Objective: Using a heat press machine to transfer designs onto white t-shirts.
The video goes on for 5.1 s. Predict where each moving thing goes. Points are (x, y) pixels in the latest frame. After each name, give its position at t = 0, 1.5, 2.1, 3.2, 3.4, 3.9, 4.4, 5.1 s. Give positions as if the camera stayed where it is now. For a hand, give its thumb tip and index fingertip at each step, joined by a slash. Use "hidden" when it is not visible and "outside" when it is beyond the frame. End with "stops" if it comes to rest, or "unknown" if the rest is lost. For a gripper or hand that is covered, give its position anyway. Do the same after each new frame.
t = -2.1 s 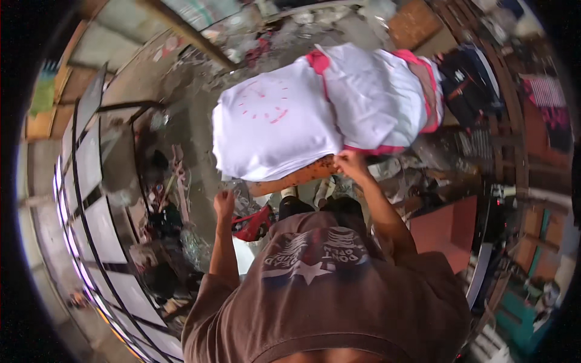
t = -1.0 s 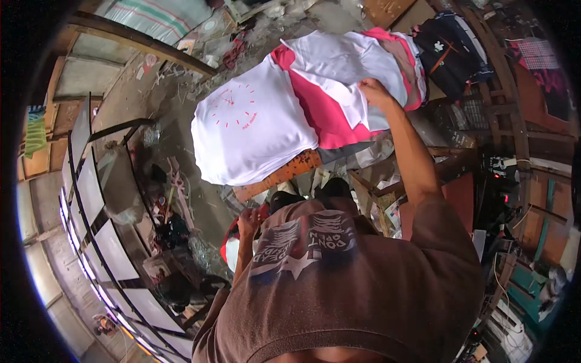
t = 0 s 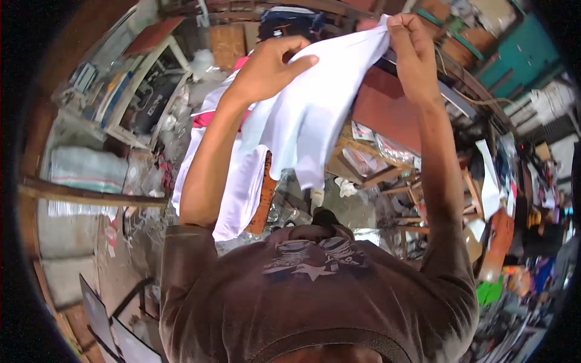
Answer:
white shirt with red clock print: (313, 104) (447, 76) (399, 101) (472, 99) (436, 127) (447, 79) (399, 108) (397, 119)
left hand: (313, 60)/(303, 63) (412, 35)/(404, 30) (358, 108)/(357, 103) (375, 77)/(371, 67) (380, 74)/(373, 72) (427, 20)/(418, 13) (356, 112)/(355, 108) (350, 121)/(349, 121)
right hand: (394, 25)/(388, 24) (497, 119)/(498, 117) (423, 146)/(424, 144) (516, 173)/(518, 177) (491, 141)/(492, 143) (507, 115)/(506, 114) (425, 150)/(426, 149) (424, 168)/(425, 168)

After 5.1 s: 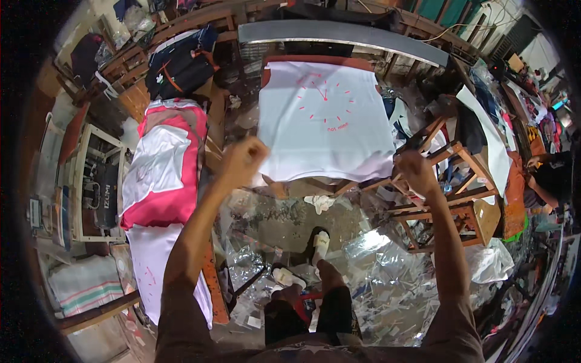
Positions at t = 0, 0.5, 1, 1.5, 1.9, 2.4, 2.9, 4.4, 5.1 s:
white shirt with red clock print: (324, 123) (321, 129) (324, 131) (324, 123) (323, 124) (319, 122) (316, 114) (318, 104) (291, 126)
left hand: (264, 153)/(263, 153) (265, 74)/(263, 66) (260, 85)/(249, 71) (271, 89)/(253, 79) (272, 90)/(254, 83) (264, 106)/(249, 101) (258, 162)/(252, 171) (254, 158)/(247, 159) (306, 119)/(294, 91)
right hand: (399, 163)/(401, 161) (373, 83)/(372, 77) (401, 83)/(391, 76) (377, 74)/(378, 72) (393, 54)/(387, 53) unknown

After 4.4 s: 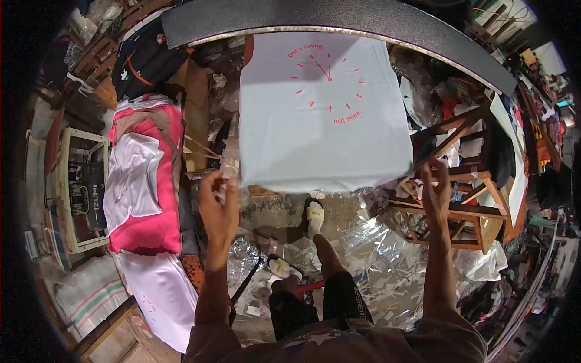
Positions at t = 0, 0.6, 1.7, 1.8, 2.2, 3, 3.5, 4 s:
white shirt with red clock print: (322, 113) (284, 152) stops
white protective paper sheet: (515, 154) (515, 154) (495, 132) (479, 127) (369, 117) (352, 115) (338, 108) (338, 108)
black heat press lid with wrapped handle: (336, 16) (336, 16) (336, 16) (336, 16) (336, 16) (336, 16) (336, 16) (370, 28)
left hand: (239, 179)/(230, 178) (302, 121)/(287, 82) (248, 220)/(236, 209) (248, 223)/(237, 212) (247, 258)/(236, 252) (255, 277)/(248, 275) (269, 267)/(260, 265) (286, 258)/(284, 259)
right hand: (421, 166)/(422, 163) (355, 109)/(363, 82) (494, 173)/(492, 168) (463, 162)/(461, 158) (341, 132)/(342, 125) (296, 94)/(297, 69) outside unknown

